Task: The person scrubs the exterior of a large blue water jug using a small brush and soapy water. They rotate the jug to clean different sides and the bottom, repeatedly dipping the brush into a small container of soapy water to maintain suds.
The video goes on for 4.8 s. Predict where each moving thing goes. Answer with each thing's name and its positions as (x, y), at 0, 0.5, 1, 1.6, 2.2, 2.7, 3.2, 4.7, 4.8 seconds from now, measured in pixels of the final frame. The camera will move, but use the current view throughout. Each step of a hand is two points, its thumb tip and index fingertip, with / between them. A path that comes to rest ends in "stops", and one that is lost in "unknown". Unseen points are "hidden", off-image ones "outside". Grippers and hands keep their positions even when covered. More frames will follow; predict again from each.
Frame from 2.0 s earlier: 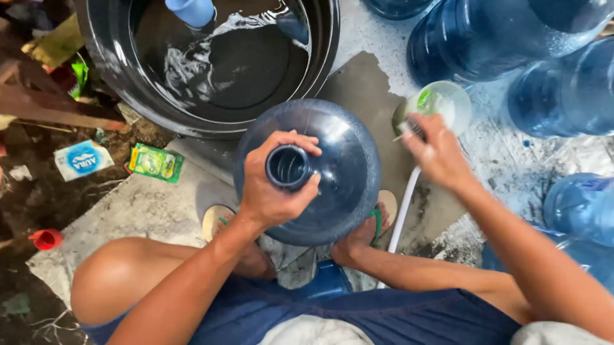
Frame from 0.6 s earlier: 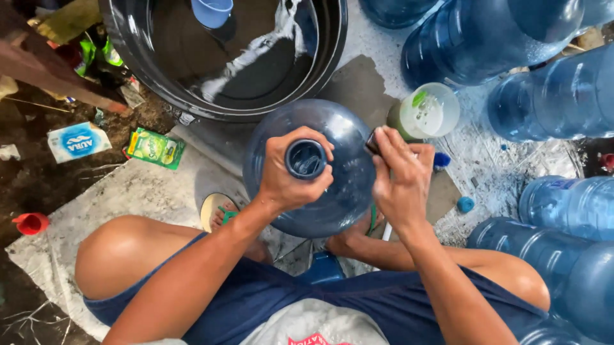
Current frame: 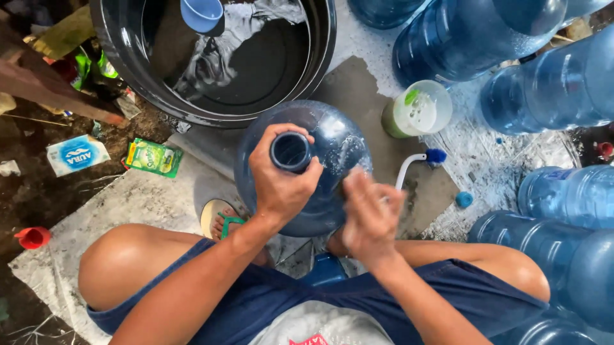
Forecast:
large blue water jug: (304, 169) (304, 173) (294, 173) (296, 172) (288, 169) (302, 168) (299, 170) (294, 175) (292, 177)
small dark scrub brush: (349, 184) (369, 161) (316, 196) (327, 166) (361, 168) (328, 206) (328, 195) (324, 209) (359, 171)
left hand: (311, 158)/(307, 137) (318, 174)/(316, 161) (305, 152)/(297, 143) (323, 149)/(307, 142) (296, 140)/(284, 138) (264, 129)/(249, 121) (268, 132)/(255, 119) (280, 134)/(268, 122) (279, 134)/(267, 121)
right hand: (352, 200)/(346, 181) (368, 175)/(374, 151) (335, 217)/(307, 196) (326, 185)/(323, 160) (360, 188)/(361, 161) (327, 223)/(331, 205) (338, 212)/(329, 196) (337, 223)/(328, 210) (361, 184)/(369, 160)

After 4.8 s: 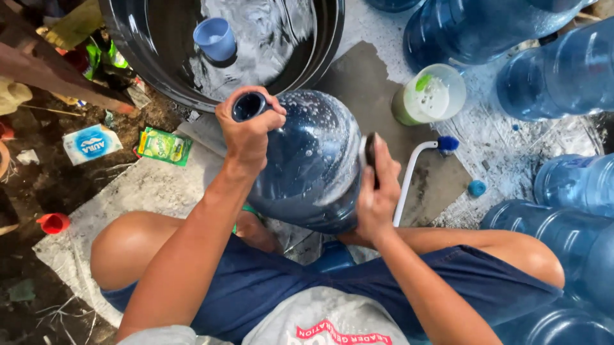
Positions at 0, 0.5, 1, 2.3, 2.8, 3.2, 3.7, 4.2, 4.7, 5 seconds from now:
large blue water jug: (300, 160) (310, 167) (307, 165) (320, 166) (310, 181) (308, 173) (306, 174) (311, 178) (309, 182) (310, 183)
small dark scrub brush: (368, 153) (361, 123) (316, 182) (343, 183) (367, 171) (371, 163) (362, 153) (322, 201) (348, 171) (351, 195)
left hand: (286, 116)/(274, 104) (304, 129)/(296, 118) (306, 129)/(299, 119) (338, 156)/(329, 142) (302, 142)/(290, 127) (287, 128)/(276, 112) (296, 125)/(288, 115) (314, 146)/(305, 137) (321, 153)/(313, 145) (321, 162)/(316, 155)
right hand: (371, 168)/(378, 142) (364, 137)/(361, 109) (339, 206)/(306, 183) (349, 210)/(334, 182) (373, 187)/(368, 169) (372, 178)/(378, 156) (369, 171)/(362, 146) (342, 229)/(308, 206) (362, 189)/(333, 166) (371, 219)/(345, 190)

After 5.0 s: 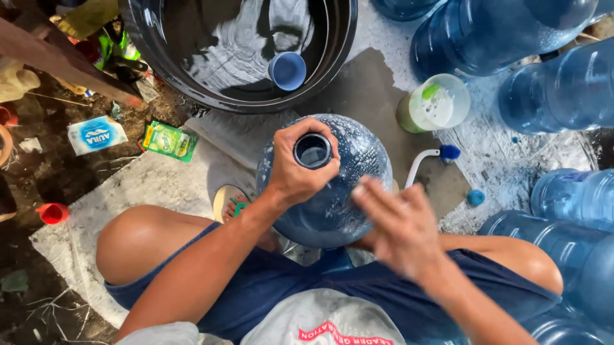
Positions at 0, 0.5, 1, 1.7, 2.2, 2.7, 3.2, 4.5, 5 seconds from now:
large blue water jug: (325, 179) (326, 183) (322, 176) (323, 180) (308, 188) (305, 185) (313, 176) (318, 179) (313, 180)
small dark scrub brush: (363, 194) (355, 147) (387, 167) (383, 153) (354, 163) (337, 204) (328, 183) (377, 146) (368, 155)
left hand: (337, 159)/(334, 151) (357, 160)/(338, 148) (328, 142)/(316, 135) (309, 121)/(299, 107) (318, 132)/(309, 119) (306, 143)/(298, 124) (316, 136)/(309, 118) (309, 128)/(303, 108) (305, 126)/(291, 107)
right hand: (381, 219)/(357, 189) (366, 165)/(355, 138) (390, 184)/(389, 157) (385, 167)/(388, 141) (362, 181)/(352, 156) (350, 220)/(340, 201) (347, 204)/(321, 183) (379, 160)/(385, 135) (371, 172)/(377, 144)

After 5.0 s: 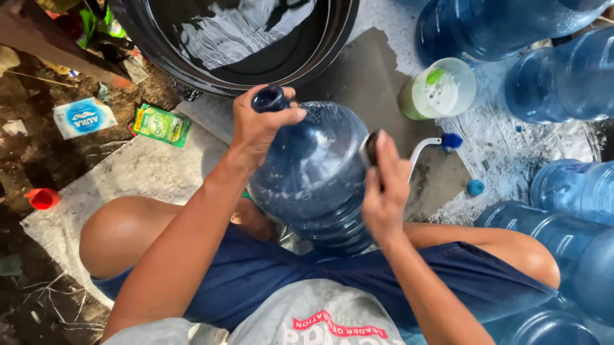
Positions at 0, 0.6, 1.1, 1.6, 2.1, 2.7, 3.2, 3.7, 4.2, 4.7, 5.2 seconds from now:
large blue water jug: (312, 174) (308, 183) (307, 178) (300, 176) (299, 182) (303, 184) (304, 170) (309, 178) stops
small dark scrub brush: (370, 149) (369, 166) (337, 137) (297, 181) (312, 166) (304, 116) (321, 204) (364, 130) (353, 147) (321, 201) (365, 157)
left hand: (305, 118)/(290, 96) (300, 125)/(292, 110) (291, 112)/(281, 99) (287, 118)/(278, 109) (287, 119)/(278, 115) (301, 105)/(282, 99) (297, 128)/(290, 112) (292, 127)/(290, 105) (284, 104)/(271, 97) (299, 120)/(293, 108) (298, 114)/(294, 106)
right hand: (373, 167)/(380, 139) (374, 182)/(379, 158) (352, 151)/(337, 127) (316, 202)/(280, 181) (331, 184)/(305, 163) (300, 120)/(305, 119) (342, 225)/(323, 206) (370, 143)/(370, 115) (357, 165)/(361, 137) (327, 214)/(322, 199) (365, 173)/(371, 151)

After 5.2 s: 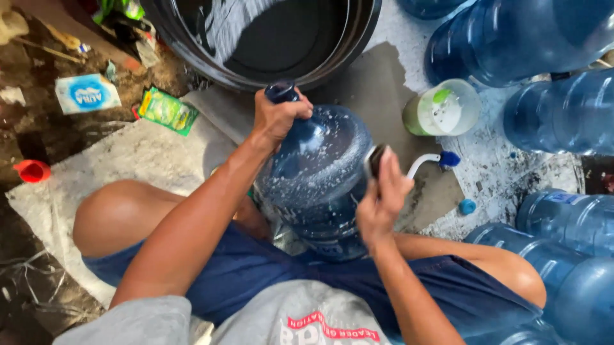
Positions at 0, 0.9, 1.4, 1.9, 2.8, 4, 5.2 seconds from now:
large blue water jug: (317, 175) (318, 178) (306, 183) (308, 180) (308, 184) (319, 177) (320, 179)
small dark scrub brush: (375, 161) (364, 140) (356, 151) (304, 186) (314, 112) (364, 147) (342, 136)
left hand: (312, 112)/(309, 103) (308, 110)/(300, 104) (319, 126)/(302, 102) (310, 122)/(309, 111) (306, 122)/(306, 95) (287, 103)/(283, 104) (286, 98)/(268, 100)
right hand: (374, 176)/(383, 155) (373, 158)/(366, 128) (371, 170)/(359, 143) (326, 212)/(292, 183) (312, 117)/(302, 117) (365, 162)/(371, 139) (356, 157)/(341, 130)

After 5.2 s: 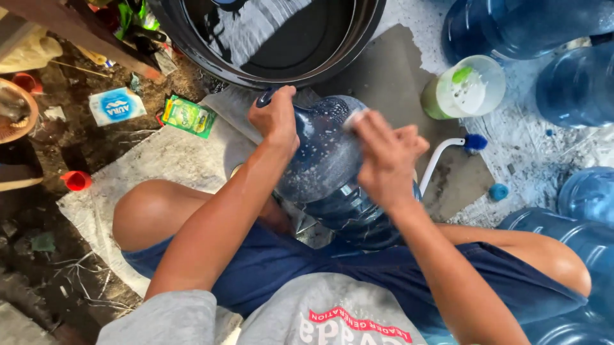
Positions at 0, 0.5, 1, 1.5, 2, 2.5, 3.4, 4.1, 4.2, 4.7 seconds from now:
large blue water jug: (336, 168) (332, 172) (330, 170) (314, 170) (313, 169) (317, 172) (399, 130) (376, 116) (372, 119) (382, 135)
small dark scrub brush: (354, 122) (386, 127) (345, 141) (349, 162) (280, 194) (525, 95) (483, 76) (419, 142) (412, 155) (413, 181)
left hand: (297, 89)/(281, 93) (326, 119)/(321, 100) (320, 105)/(315, 100) (307, 111)/(298, 106) (308, 107)/(307, 98) (317, 101)/(305, 93) (297, 161)/(311, 151) (321, 202)/(316, 192) (317, 205)/(309, 194) (316, 205)/(304, 172)
right hand: (370, 143)/(352, 116) (394, 149)/(392, 117) (360, 164)/(341, 136) (356, 181)/(346, 157) (293, 220)/(260, 185) (526, 109)/(532, 82) (477, 86)/(481, 67) (416, 153)/(433, 127) (409, 167)/(426, 144) (406, 185)/(423, 178)

